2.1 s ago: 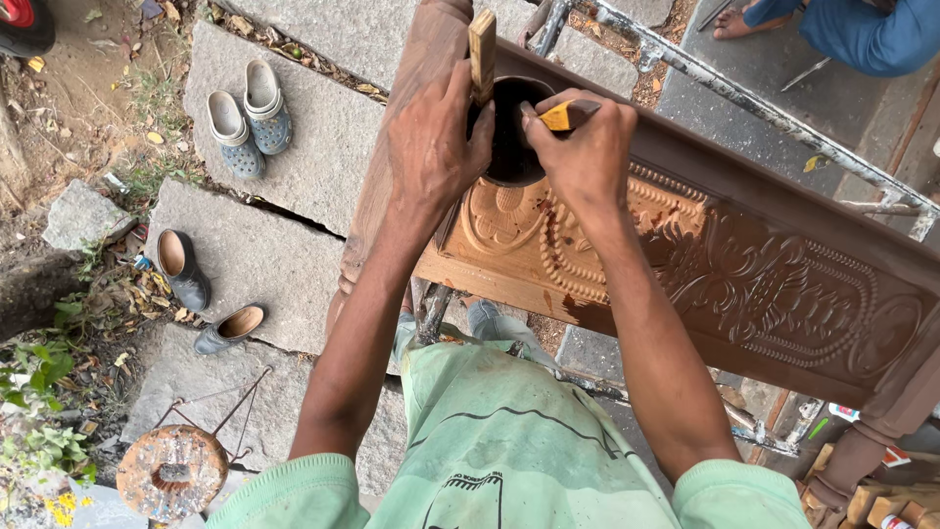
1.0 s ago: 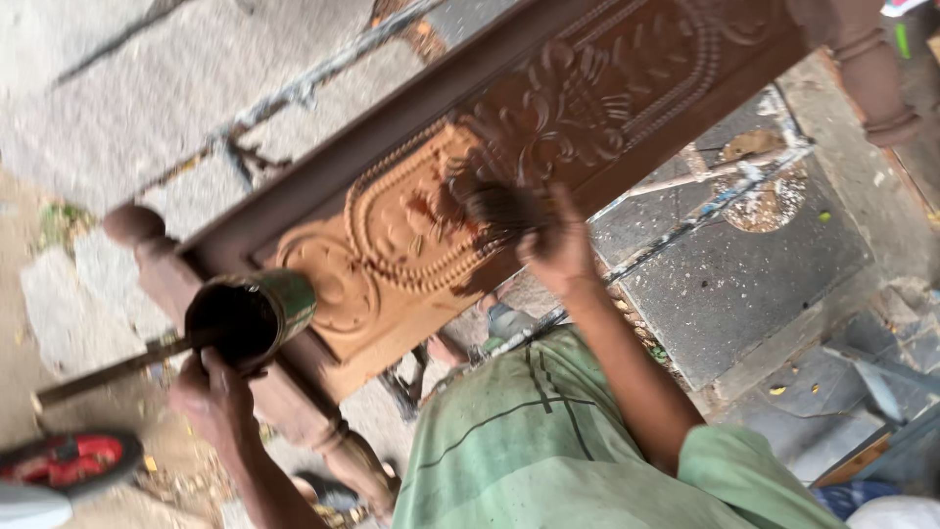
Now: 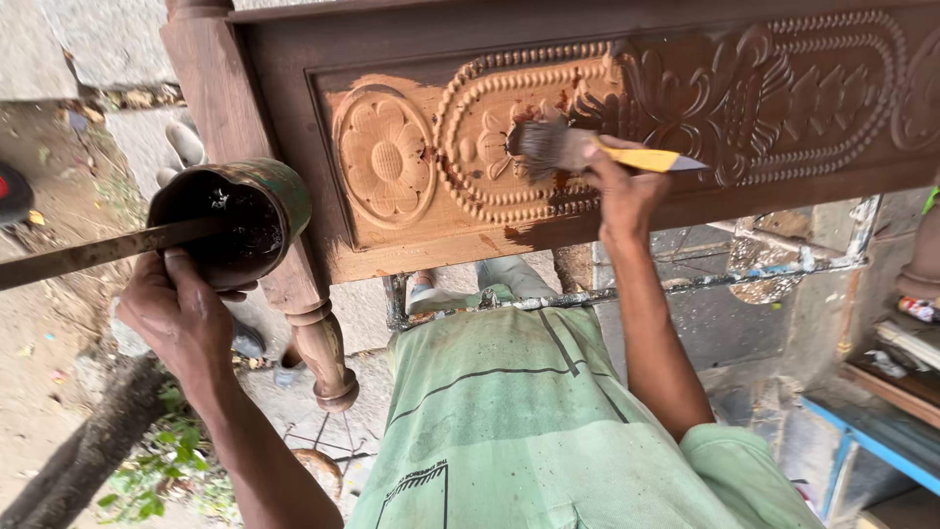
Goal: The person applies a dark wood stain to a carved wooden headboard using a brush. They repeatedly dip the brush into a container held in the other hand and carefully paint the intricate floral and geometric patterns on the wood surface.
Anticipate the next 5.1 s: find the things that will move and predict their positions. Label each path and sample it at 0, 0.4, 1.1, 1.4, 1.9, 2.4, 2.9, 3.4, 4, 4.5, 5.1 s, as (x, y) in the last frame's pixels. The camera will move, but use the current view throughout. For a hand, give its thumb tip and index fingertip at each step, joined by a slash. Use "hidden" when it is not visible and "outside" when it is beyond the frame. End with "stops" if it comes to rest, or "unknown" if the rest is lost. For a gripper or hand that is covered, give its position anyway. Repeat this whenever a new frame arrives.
yellow-handled paintbrush: (595, 151) (482, 232) (494, 245) (508, 207) (550, 75) (585, 97) (505, 59) (494, 54) (616, 45) (575, 44) (507, 71)
green tin can of stain: (231, 222) (229, 222) (221, 223) (216, 229) (211, 225) (215, 217) (215, 215) (211, 221) (206, 218) (215, 220) (216, 216)
wooden stirring stick: (110, 251) (130, 258) (125, 249) (111, 279) (107, 279) (116, 273) (114, 271) (99, 282) (86, 285) (100, 280) (100, 277)
left hand: (177, 250)/(188, 261) (173, 257)/(206, 290) (191, 249)/(118, 232) (160, 251)/(137, 244) (152, 249)/(120, 243) (157, 244)/(126, 242) (156, 244)/(121, 239) (150, 244)/(130, 245) (142, 245)/(130, 249) (151, 239)/(117, 234) (155, 239)/(129, 237)
right hand: (595, 151)/(607, 139) (482, 225)/(473, 214) (486, 235)/(485, 221) (500, 197)/(490, 186) (518, 90)/(523, 71) (558, 112)/(563, 84) (507, 90)/(524, 62) (503, 85)/(514, 54) (580, 68)/(583, 44) (565, 75)/(564, 53) (526, 83)/(513, 65)

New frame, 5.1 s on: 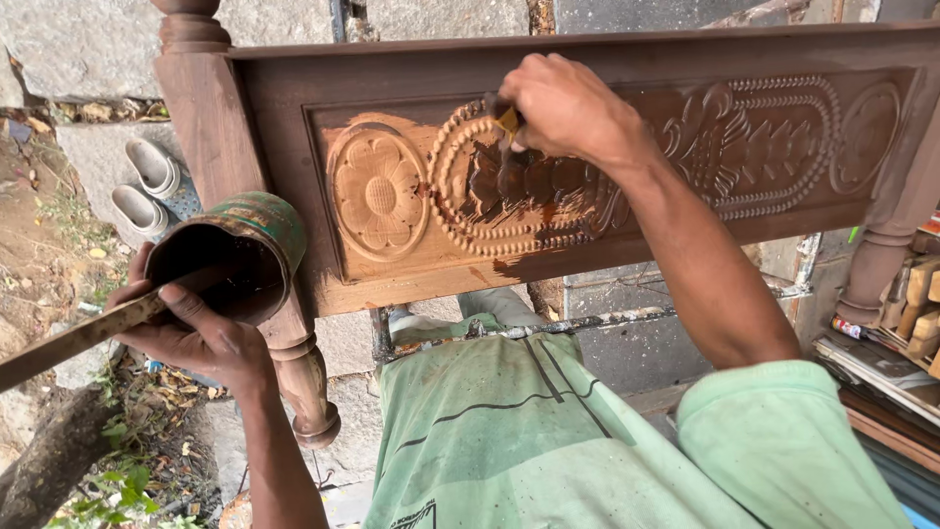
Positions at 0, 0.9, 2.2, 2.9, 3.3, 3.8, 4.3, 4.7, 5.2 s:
yellow-handled paintbrush: (505, 121) (618, 116) (640, 154) (633, 137) (645, 143) (665, 125) (657, 125) (665, 140) (677, 132)
wooden stirring stick: (109, 325) (117, 315) (128, 321) (120, 326) (121, 319) stops
left hand: (166, 285)/(138, 283) (169, 282)/(116, 281) (174, 289)/(131, 283) (171, 287)/(134, 281) (178, 290)/(138, 285) (172, 287)/(123, 280) (174, 290)/(132, 283) (180, 288)/(134, 282) (174, 288)/(119, 288)
right hand: (523, 133)/(512, 116) (611, 121)/(622, 104) (624, 165)/(632, 149) (605, 144)/(611, 132) (628, 155)/(634, 139) (640, 134)/(651, 117) (642, 128)/(654, 111) (651, 145)/(663, 133) (679, 128)/(697, 122)

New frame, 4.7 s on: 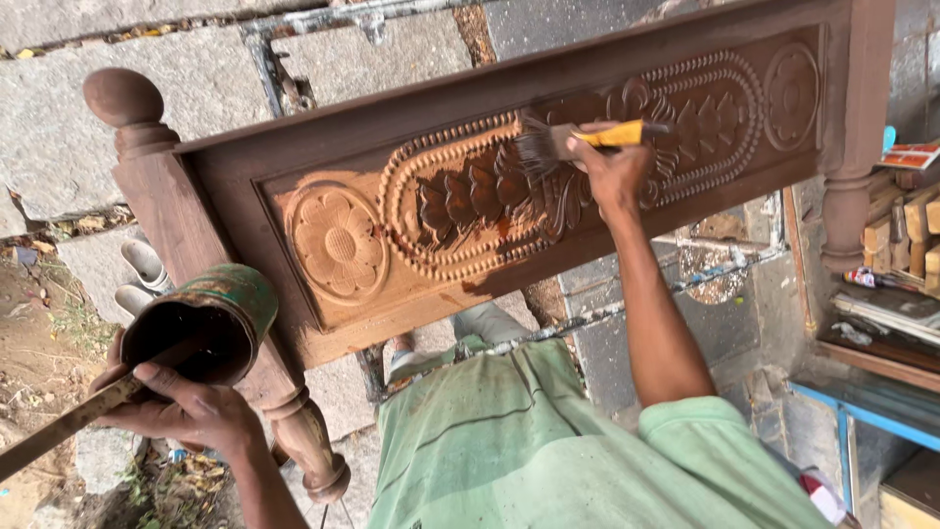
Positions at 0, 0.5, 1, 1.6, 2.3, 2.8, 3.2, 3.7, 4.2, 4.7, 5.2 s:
yellow-handled paintbrush: (590, 140) (602, 130) (621, 135) (582, 159) (571, 140) (496, 127) (543, 76) (543, 86) (549, 143) (564, 146) (554, 137)
right hand: (579, 147)/(587, 134) (603, 127)/(618, 118) (592, 136)/(604, 124) (568, 159)/(574, 154) (566, 128)/(578, 130) (493, 144)/(495, 135) (528, 107)/(528, 85) (534, 104)/(536, 84) (527, 144)/(528, 130) (535, 149)/(536, 132) (538, 146)/(538, 128)

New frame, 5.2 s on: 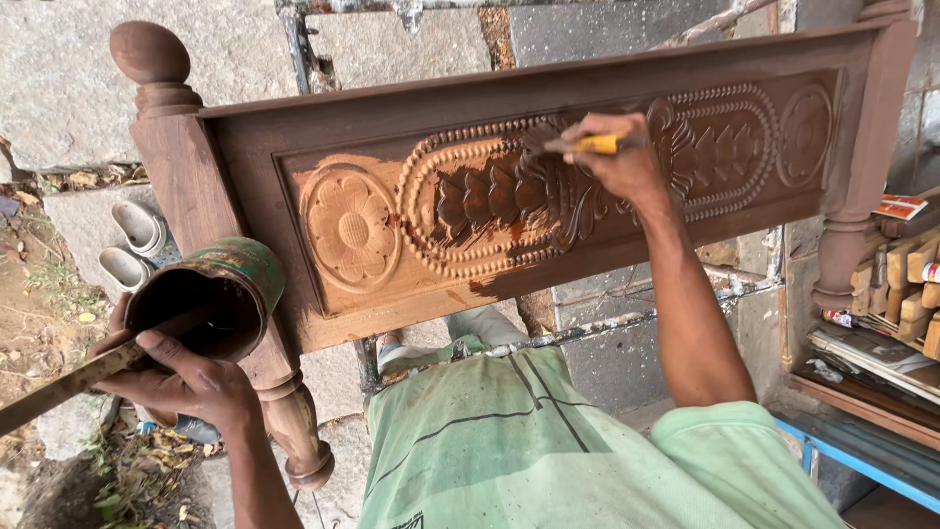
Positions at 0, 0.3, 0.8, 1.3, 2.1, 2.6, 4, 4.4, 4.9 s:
yellow-handled paintbrush: (582, 145) (585, 134) (584, 121) (561, 157) (549, 124) (542, 154) (519, 145) (514, 129) (481, 118)
wooden stirring stick: (100, 369) (102, 371) (101, 364) (98, 370) (87, 382) (89, 381) (72, 395) stops
left hand: (141, 327)/(102, 327) (139, 326)/(100, 328) (152, 331)/(112, 331) (149, 328)/(113, 325) (147, 334)/(117, 336) (145, 337)/(112, 335) (141, 341)/(117, 340) stops
right hand: (565, 153)/(567, 135) (570, 145)/(571, 128) (559, 138)/(562, 123) (544, 157)/(548, 141) (530, 130)/(530, 114) (523, 158)/(523, 141) (494, 152)/(498, 142) (488, 142)/(488, 133) (468, 134)/(467, 128)

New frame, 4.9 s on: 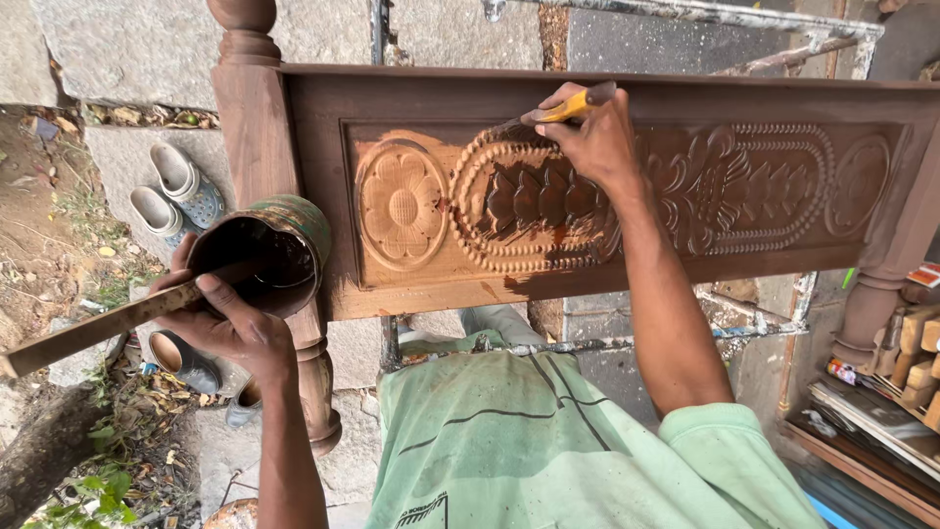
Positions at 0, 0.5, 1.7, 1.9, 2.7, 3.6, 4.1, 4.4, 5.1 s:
yellow-handled paintbrush: (555, 112) (553, 180) (537, 112) (507, 102) (483, 94) (421, 151) (596, 105) (690, 182) (508, 209)
green tin can of stain: (258, 259) (257, 257) (252, 262) (251, 263) (250, 263) (255, 262) (261, 256) (268, 248) (273, 242)
wooden stirring stick: (126, 316) (128, 314) (134, 324) (131, 326) (125, 324) (124, 324) (132, 316) (161, 303) (167, 296)
left hand: (204, 276)/(179, 270) (201, 274)/(174, 268) (197, 283)/(168, 280) (196, 282)/(170, 280) (196, 282)/(174, 279) (198, 278)/(177, 277) (207, 275)/(183, 271) (211, 271)/(180, 268) (218, 263)/(186, 261)
right hand: (539, 125)/(539, 119) (532, 168)/(530, 154) (518, 124)/(520, 112) (482, 122)/(482, 108) (471, 127)/(466, 112) (443, 153)/(438, 157) (559, 116)/(568, 97) (674, 162)/(687, 161) (492, 194)/(491, 185)

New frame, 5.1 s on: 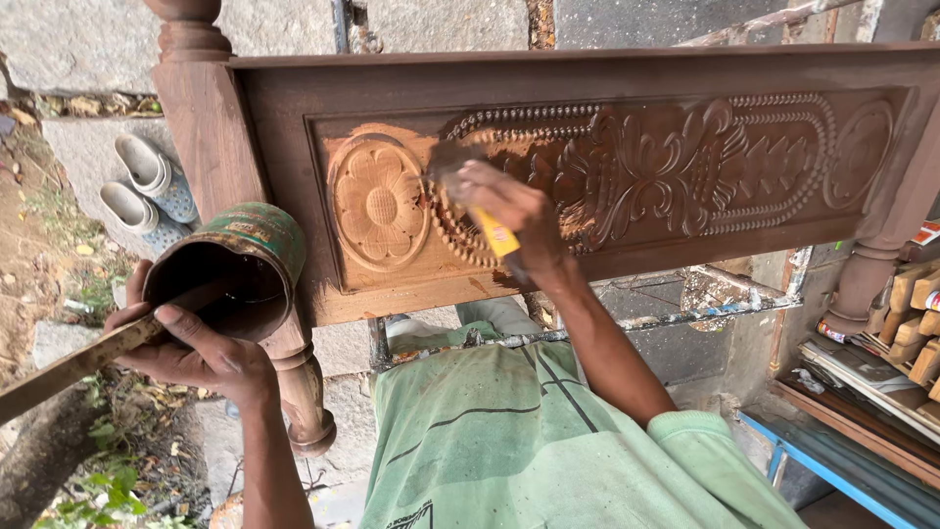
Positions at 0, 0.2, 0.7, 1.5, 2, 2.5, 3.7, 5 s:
yellow-handled paintbrush: (482, 213) (567, 175) (509, 210) (519, 200) (550, 125) (539, 177) (568, 167) (572, 118)
right hand: (465, 197)/(463, 189) (537, 162)/(540, 157) (487, 203)/(479, 194) (497, 199)/(501, 200) (508, 120)/(527, 122) (520, 174)/(535, 185) (535, 165)/(554, 175) (546, 116)/(560, 122)

